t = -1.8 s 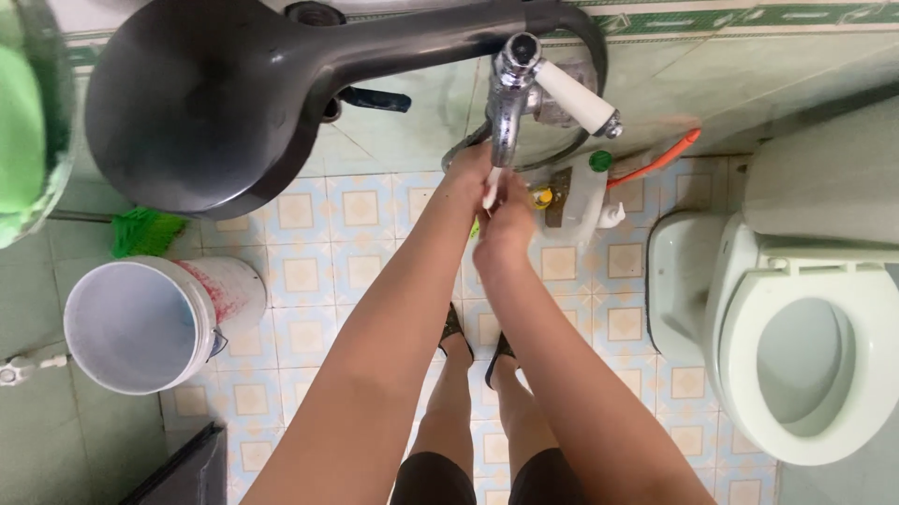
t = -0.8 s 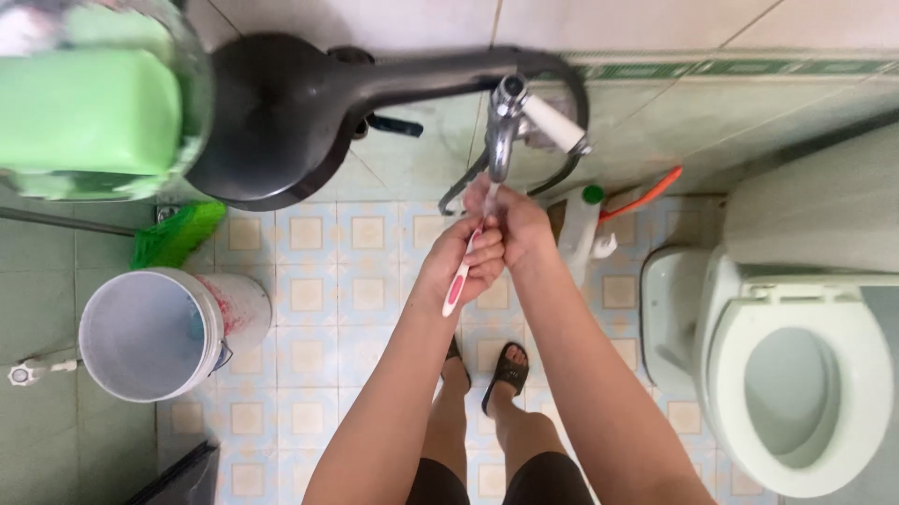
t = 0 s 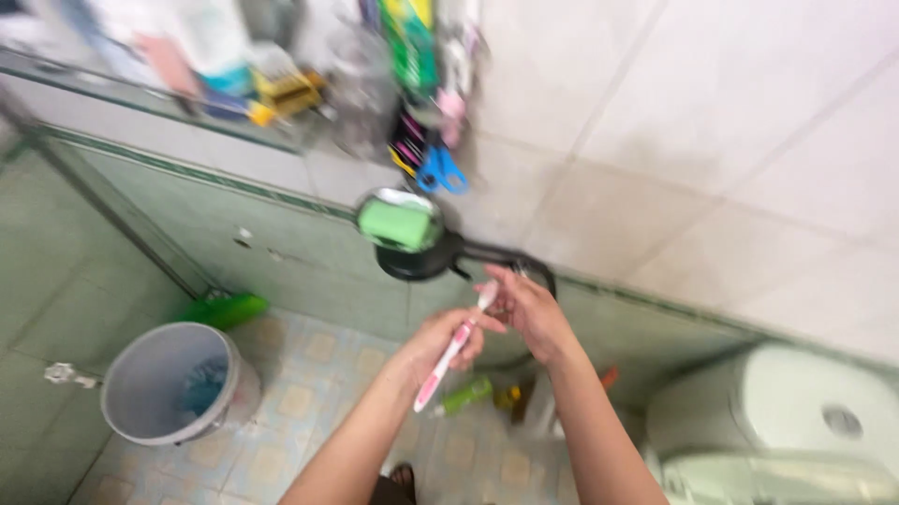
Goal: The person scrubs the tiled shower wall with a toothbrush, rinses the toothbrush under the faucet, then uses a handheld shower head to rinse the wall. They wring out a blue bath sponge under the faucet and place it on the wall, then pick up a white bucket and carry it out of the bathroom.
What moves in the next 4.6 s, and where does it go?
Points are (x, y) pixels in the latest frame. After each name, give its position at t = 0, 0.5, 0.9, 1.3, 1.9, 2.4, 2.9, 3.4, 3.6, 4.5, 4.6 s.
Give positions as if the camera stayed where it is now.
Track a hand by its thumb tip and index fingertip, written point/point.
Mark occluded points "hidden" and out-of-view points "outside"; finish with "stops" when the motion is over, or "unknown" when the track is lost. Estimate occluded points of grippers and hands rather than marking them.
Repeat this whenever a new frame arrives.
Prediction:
pink and white toothbrush: (455, 345) (546, 171) (444, 147) (434, 149) (397, 68) stops
black handheld shower head: (442, 252) (442, 252) (442, 252) (442, 252) (442, 252) (404, 244) (322, 310) (230, 285) (200, 282) (93, 315) (134, 311)
left hand: (470, 305)/(495, 327) (382, 273)/(423, 287) (377, 284)/(410, 288) (384, 280)/(412, 285) (466, 237)/(470, 243) (420, 242)/(437, 250) (368, 315)/(371, 324) (279, 280)/(292, 294) (241, 273)/(254, 284) (149, 292)/(157, 298) (184, 291)/(190, 297)
right hand: (508, 281)/(495, 272) (625, 169)/(608, 170) (518, 147)/(508, 146) (488, 151)/(473, 143) (567, 275)/(560, 271) (531, 236)/(527, 250) (490, 259)/(496, 239) (400, 277)/(387, 262) (351, 289)/(336, 274) (292, 254)/(278, 244) (303, 252)/(290, 243)

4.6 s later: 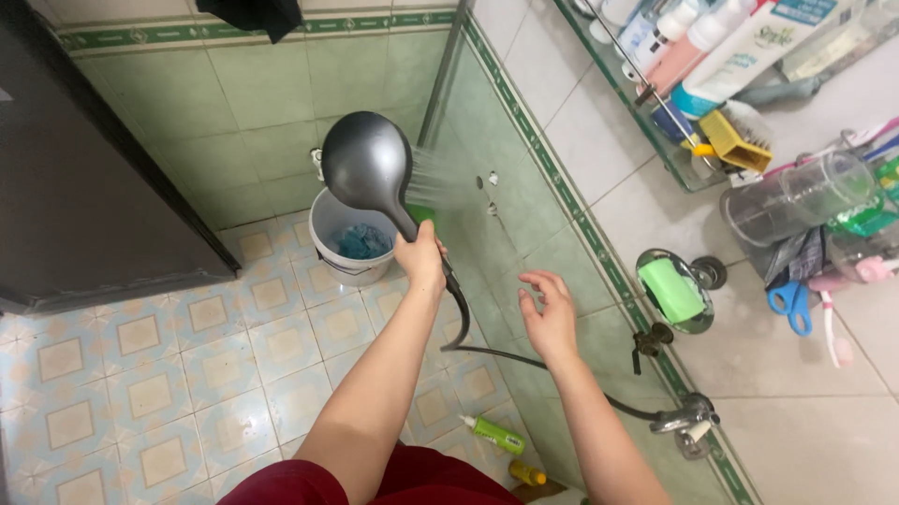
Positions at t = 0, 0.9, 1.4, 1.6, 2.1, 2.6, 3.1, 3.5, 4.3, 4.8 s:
black handheld shower head: (382, 188) (502, 258) (546, 312) (551, 311) (528, 292) (522, 285) (528, 319) (615, 364) outside outside
white faucet lever: (700, 428) (708, 405) (664, 375) stops
left hand: (429, 220)/(425, 225) (511, 305)/(503, 311) (546, 364)/(532, 367) (561, 366)/(547, 372) (556, 334)/(547, 342) (552, 327)/(541, 329) (557, 362)/(544, 366) (624, 438)/(623, 422) outside (685, 492)/(690, 496)
right hand: (522, 292)/(522, 278) (682, 414)/(701, 412) (655, 394)/(670, 394) (650, 377)/(652, 382) (621, 379)/(639, 375) (620, 381)/(638, 376) (645, 379)/(627, 383) (653, 408)/(644, 396) outside outside

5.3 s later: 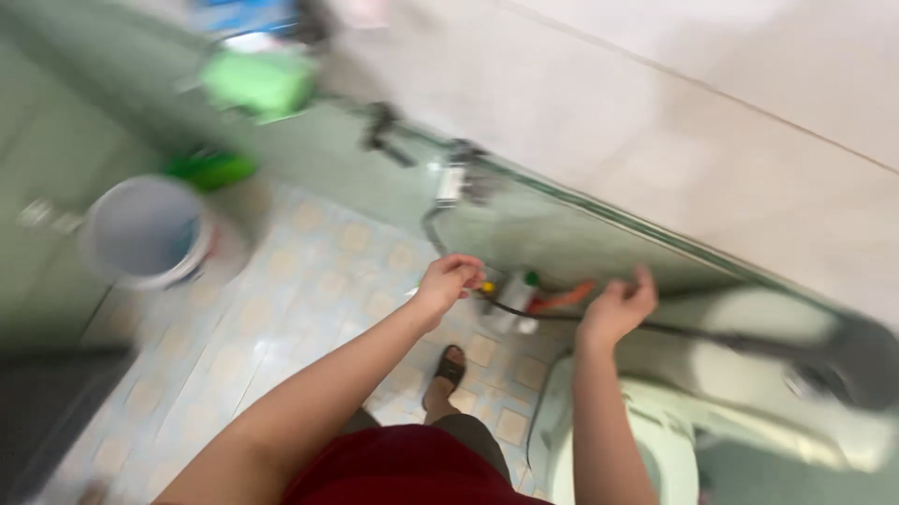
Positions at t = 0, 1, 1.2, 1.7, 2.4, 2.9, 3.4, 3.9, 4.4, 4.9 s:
teal mesh bath sponge: (27, 302) (27, 302) (27, 302) (27, 302) (60, 221) (108, 251) outside (94, 391) (300, 234) (365, 227)
light blue washcloth: hidden (219, 255) (219, 255) (219, 255) (219, 255) (324, 290) (409, 311) (399, 318) (400, 305) (452, 257)
left hand: (469, 269)/(477, 267) (114, 330)/(125, 327) (112, 313)/(117, 307) (133, 288)/(139, 285) (140, 282)/(147, 279) (182, 273)/(212, 267) (243, 284)/(235, 274) (295, 291)/(307, 294) (361, 237)/(384, 214) (380, 215)/(380, 207)
right hand: (615, 287)/(637, 270) (233, 285)/(235, 278) (192, 278)/(201, 271) (200, 279)/(221, 268) (190, 276)/(194, 278) (275, 303)/(269, 305) (373, 344)/(377, 323) (345, 285)/(348, 271) (398, 220)/(401, 226) (438, 210)/(438, 212)

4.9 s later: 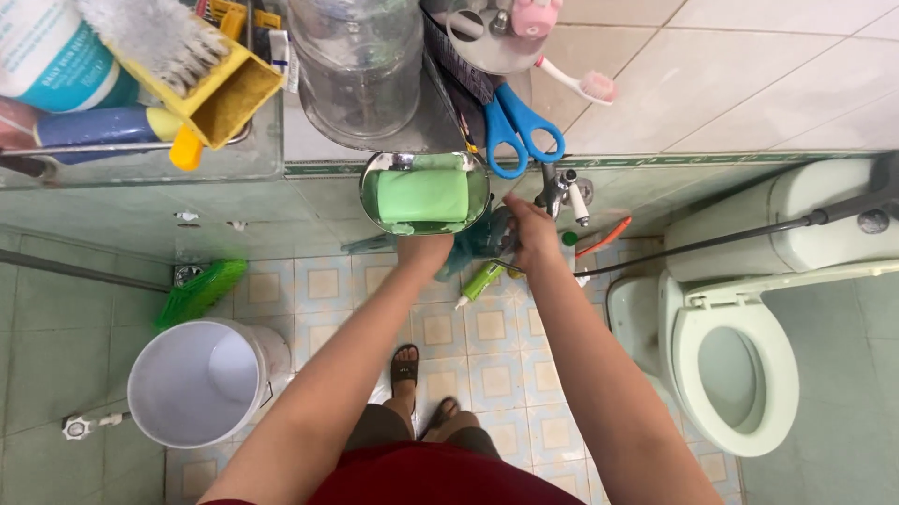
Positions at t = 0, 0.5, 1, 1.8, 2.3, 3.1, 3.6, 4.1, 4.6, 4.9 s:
teal mesh bath sponge: (471, 238) (436, 214) stops
light blue washcloth: (503, 231) (524, 241) (491, 269) (522, 253) (501, 253) (503, 249) (506, 263) (508, 290) (489, 266) (456, 255)
white faucet lever: (577, 201) (577, 201) (556, 198) (559, 190) stops
left hand: (451, 220)/(445, 211) (495, 250)/(489, 234) (504, 246)/(500, 246) (501, 235)/(503, 241) (485, 233)/(491, 238) (503, 220)/(511, 227) (505, 245)/(507, 248) (492, 255)/(486, 259) (482, 275)/(480, 263) (447, 254)/(452, 253)
right hand: (505, 194)/(502, 196) (593, 207)/(585, 204) (542, 210)/(547, 171) (540, 258)/(537, 238) (505, 234)/(504, 225) (514, 216)/(507, 219) (520, 245)/(518, 238) (559, 297)/(552, 298) (483, 243)/(480, 248) (457, 240)/(458, 238)

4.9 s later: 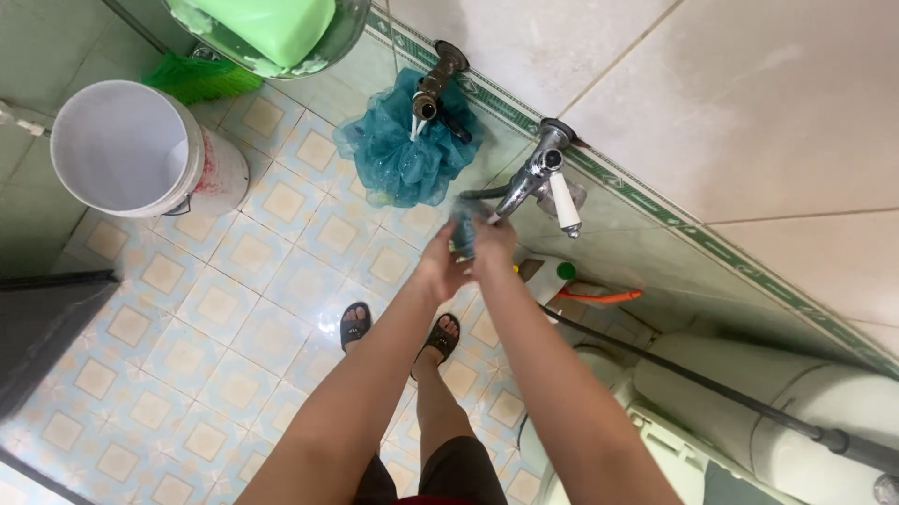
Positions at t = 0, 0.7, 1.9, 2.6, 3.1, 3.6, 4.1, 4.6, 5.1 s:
light blue washcloth: (465, 229) (488, 243) (485, 238) (485, 224) (455, 256) (421, 294) (311, 457) (351, 293) (284, 300)
white faucet lever: (563, 201) (563, 201) (563, 201) (563, 201) (566, 208) outside stops
left hand: (455, 223)/(461, 225) (474, 203)/(476, 207) (481, 185)/(461, 199) (466, 195)/(482, 203) (406, 230)/(447, 230) (413, 240)/(420, 239) (321, 469)/(376, 442) (354, 325)/(337, 284) (295, 334)/(311, 323)
right hand: (473, 215)/(476, 214) (508, 207)/(497, 207) (501, 209)/(491, 208) (508, 222)/(500, 220) (570, 233)/(569, 221) (411, 329)/(426, 262) (329, 408)/(288, 408) (357, 330)/(370, 303) (324, 394)/(327, 258)

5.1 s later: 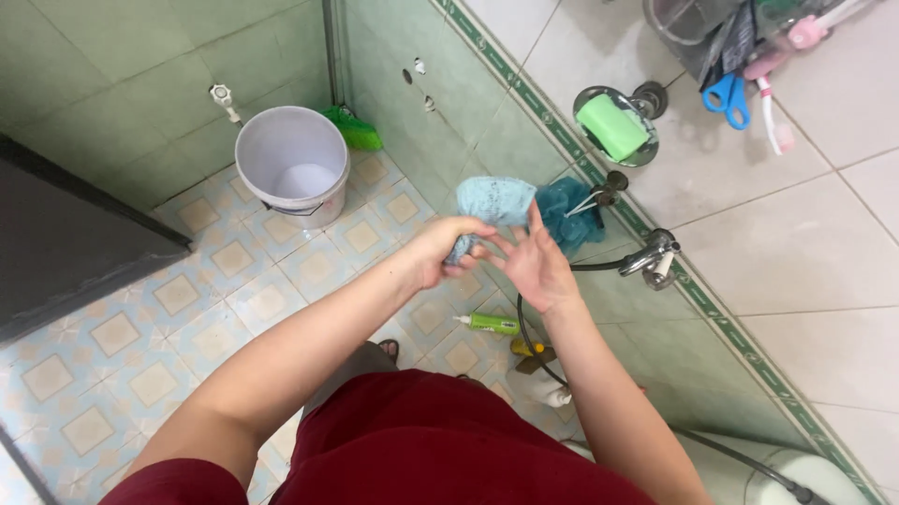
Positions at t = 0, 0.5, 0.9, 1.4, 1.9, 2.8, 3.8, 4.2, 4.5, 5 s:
light blue washcloth: (487, 208) (500, 253) (487, 252) (474, 252) (510, 229) (581, 236) (600, 216) (585, 202) (566, 228) (621, 209)
left hand: (489, 226)/(489, 229) (514, 260)/(517, 267) (483, 244)/(456, 227) (472, 249)/(469, 263) (500, 219)/(502, 215) (546, 248)/(532, 234) (621, 191)/(620, 193) (579, 211)/(573, 176) (475, 231)/(470, 210) (624, 208)/(627, 197)
right hand: (528, 235)/(516, 193) (529, 159)/(519, 204) (451, 165)/(458, 198) (496, 245)/(499, 233) (519, 276)/(524, 259) (652, 257)/(647, 242) (633, 248)/(619, 241) (613, 196)/(613, 149) (648, 197)/(648, 159) (682, 211)/(691, 162)

